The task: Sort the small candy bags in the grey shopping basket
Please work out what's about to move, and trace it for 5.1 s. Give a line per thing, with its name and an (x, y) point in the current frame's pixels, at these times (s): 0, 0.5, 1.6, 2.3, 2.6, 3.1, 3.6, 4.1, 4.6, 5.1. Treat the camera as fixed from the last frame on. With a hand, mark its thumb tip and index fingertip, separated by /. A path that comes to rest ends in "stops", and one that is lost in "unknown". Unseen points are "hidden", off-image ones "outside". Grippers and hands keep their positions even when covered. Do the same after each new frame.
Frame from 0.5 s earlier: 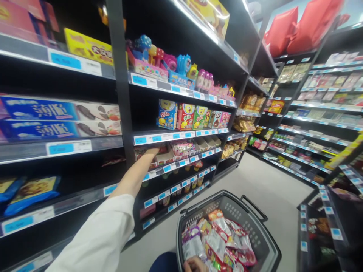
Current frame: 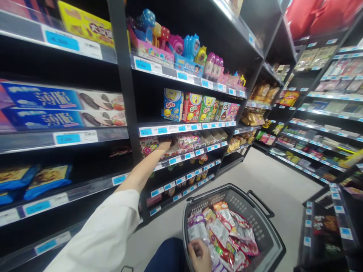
purple grape candy bag: (198, 229) (198, 229) (198, 229) (198, 229) (198, 229) (220, 242) (218, 240) (220, 243) (225, 236) (227, 243)
right hand: (190, 243)/(189, 248) (189, 243)/(188, 247) outside/(200, 254) outside/(208, 255) outside/(208, 256) (221, 249)/(221, 245) (223, 247)/(227, 246) (229, 250)/(229, 259) (223, 254)/(215, 251) (220, 254)/(215, 263)

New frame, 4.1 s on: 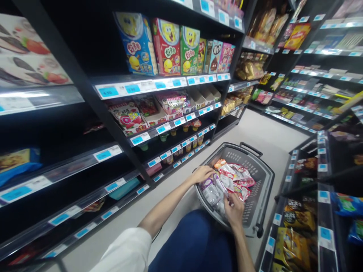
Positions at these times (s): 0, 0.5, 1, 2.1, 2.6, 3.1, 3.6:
purple grape candy bag: (213, 193) (218, 186) (220, 191) (225, 184) (223, 183) (225, 184) (219, 190)
left hand: (214, 173)/(215, 175) (221, 178)/(219, 173) (220, 176)/(217, 176) (214, 170)/(213, 171) stops
right hand: (225, 195)/(225, 201) (220, 198)/(214, 197) (217, 198)/(214, 205) (218, 195)/(228, 183) (216, 197)/(226, 184) (217, 196)/(225, 184) (219, 195)/(220, 188)

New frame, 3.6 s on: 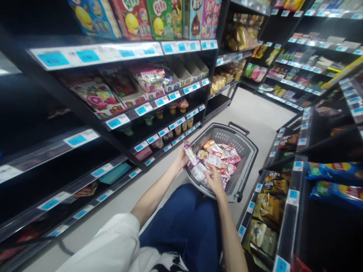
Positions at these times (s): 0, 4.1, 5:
grey shopping basket: (223, 159) (233, 140) (232, 143)
purple grape candy bag: (196, 165) (214, 163) (214, 163)
right hand: (205, 172)/(206, 166) (226, 174)/(219, 170) (221, 173)/(224, 169)

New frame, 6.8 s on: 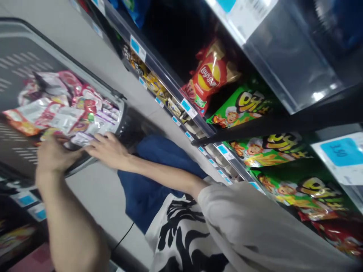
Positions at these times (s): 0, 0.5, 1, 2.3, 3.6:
purple grape candy bag: (84, 137) (84, 137) (81, 138) (71, 121) (17, 146)
right hand: (94, 151)/(87, 148) (99, 157)/(91, 153) (74, 129)/(82, 129) (62, 115)/(55, 118) (49, 126)/(44, 134)

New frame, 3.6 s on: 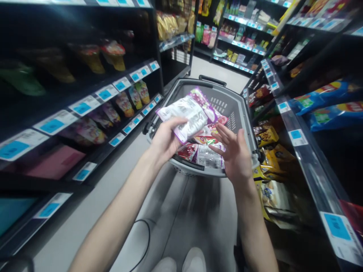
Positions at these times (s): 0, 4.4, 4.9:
left hand: (190, 121)/(192, 106) (244, 245)/(264, 245) (257, 236)/(263, 234)

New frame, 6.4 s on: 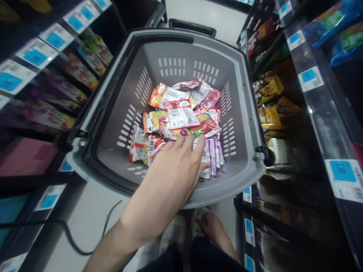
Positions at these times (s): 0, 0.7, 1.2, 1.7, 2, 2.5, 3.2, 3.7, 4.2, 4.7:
grey shopping basket: (170, 117) (175, 139) stops
purple grape candy bag: (205, 157) (205, 158) (231, 162) (263, 224) (244, 212) (235, 211) (233, 208) (232, 207) (232, 208) (218, 210)
left hand: (206, 167)/(207, 143) (190, 164)/(198, 153) (217, 173)/(227, 180) (252, 252)/(244, 248) (238, 238)/(236, 238) (224, 231)/(221, 236) (221, 225)/(219, 229) (220, 226)/(219, 228) (222, 225)/(220, 227) (208, 231)/(210, 231)
right hand: (198, 219)/(201, 226) (198, 218)/(201, 223) (197, 216)/(196, 218) (288, 228)/(243, 203) (250, 200)/(237, 192) unknown

